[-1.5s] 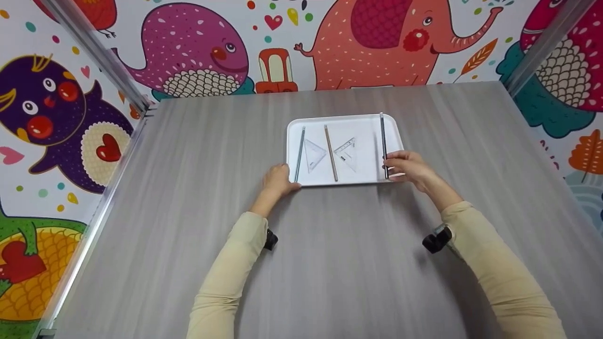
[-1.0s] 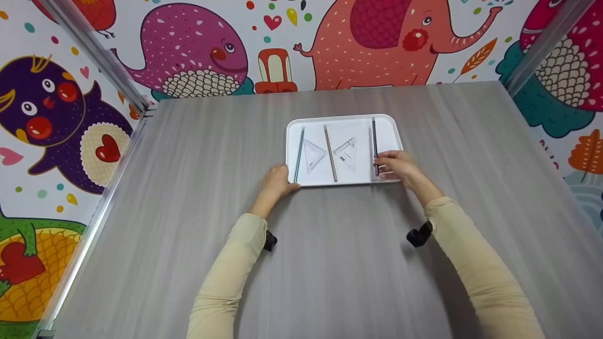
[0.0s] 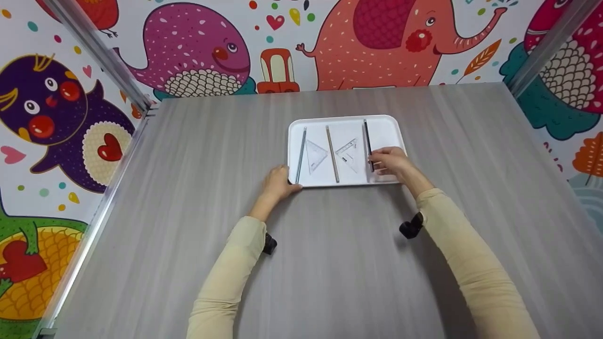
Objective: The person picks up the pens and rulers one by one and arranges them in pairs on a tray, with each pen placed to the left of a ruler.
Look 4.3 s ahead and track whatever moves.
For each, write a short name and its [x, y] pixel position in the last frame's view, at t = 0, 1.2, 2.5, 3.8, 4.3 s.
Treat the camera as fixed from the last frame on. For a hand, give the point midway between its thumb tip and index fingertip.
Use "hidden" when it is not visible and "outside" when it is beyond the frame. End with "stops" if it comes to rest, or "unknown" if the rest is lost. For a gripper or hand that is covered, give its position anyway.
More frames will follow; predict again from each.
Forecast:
right hand: [369, 161] [368, 167] [373, 163] [415, 197] [434, 212]

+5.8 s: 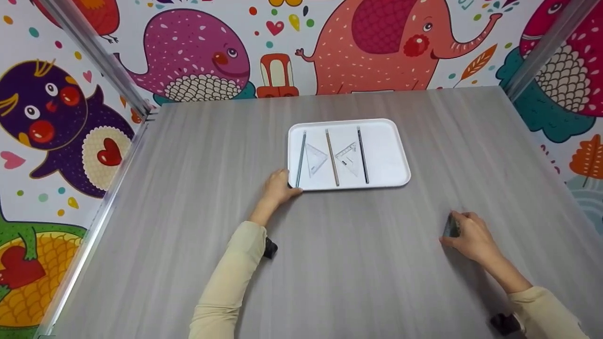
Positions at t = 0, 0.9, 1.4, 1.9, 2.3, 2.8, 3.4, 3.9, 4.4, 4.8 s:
right hand: [448, 232] [450, 230] [451, 228] [447, 236] [449, 236] [446, 235] [446, 235] [449, 238] [448, 250] [446, 250]

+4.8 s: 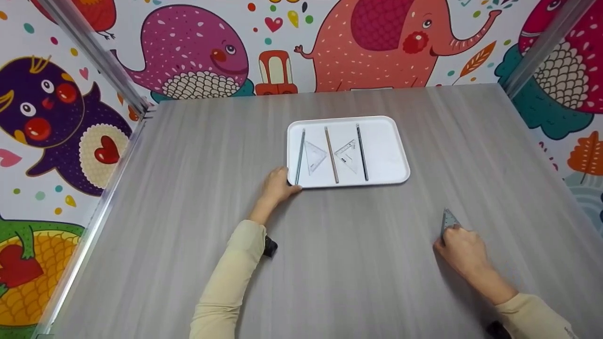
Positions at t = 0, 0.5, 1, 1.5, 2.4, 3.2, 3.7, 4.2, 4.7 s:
teal transparent triangle ruler: [450, 227] [451, 225] [450, 222] [461, 218] [444, 221] [426, 198] [419, 179] [414, 167] [406, 159]
right hand: [446, 247] [442, 246] [447, 237] [470, 227] [465, 215] [442, 194] [436, 180] [430, 166] [422, 158]

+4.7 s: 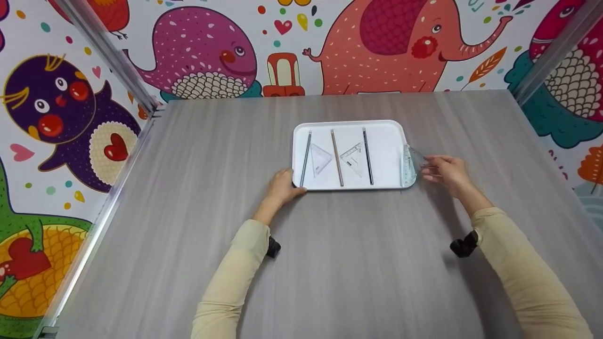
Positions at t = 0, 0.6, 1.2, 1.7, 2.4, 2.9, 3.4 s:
teal transparent triangle ruler: [412, 164] [399, 156] [390, 157] stops
right hand: [429, 164] [417, 157] [406, 155] [401, 156] [401, 156] [413, 154] [413, 172]

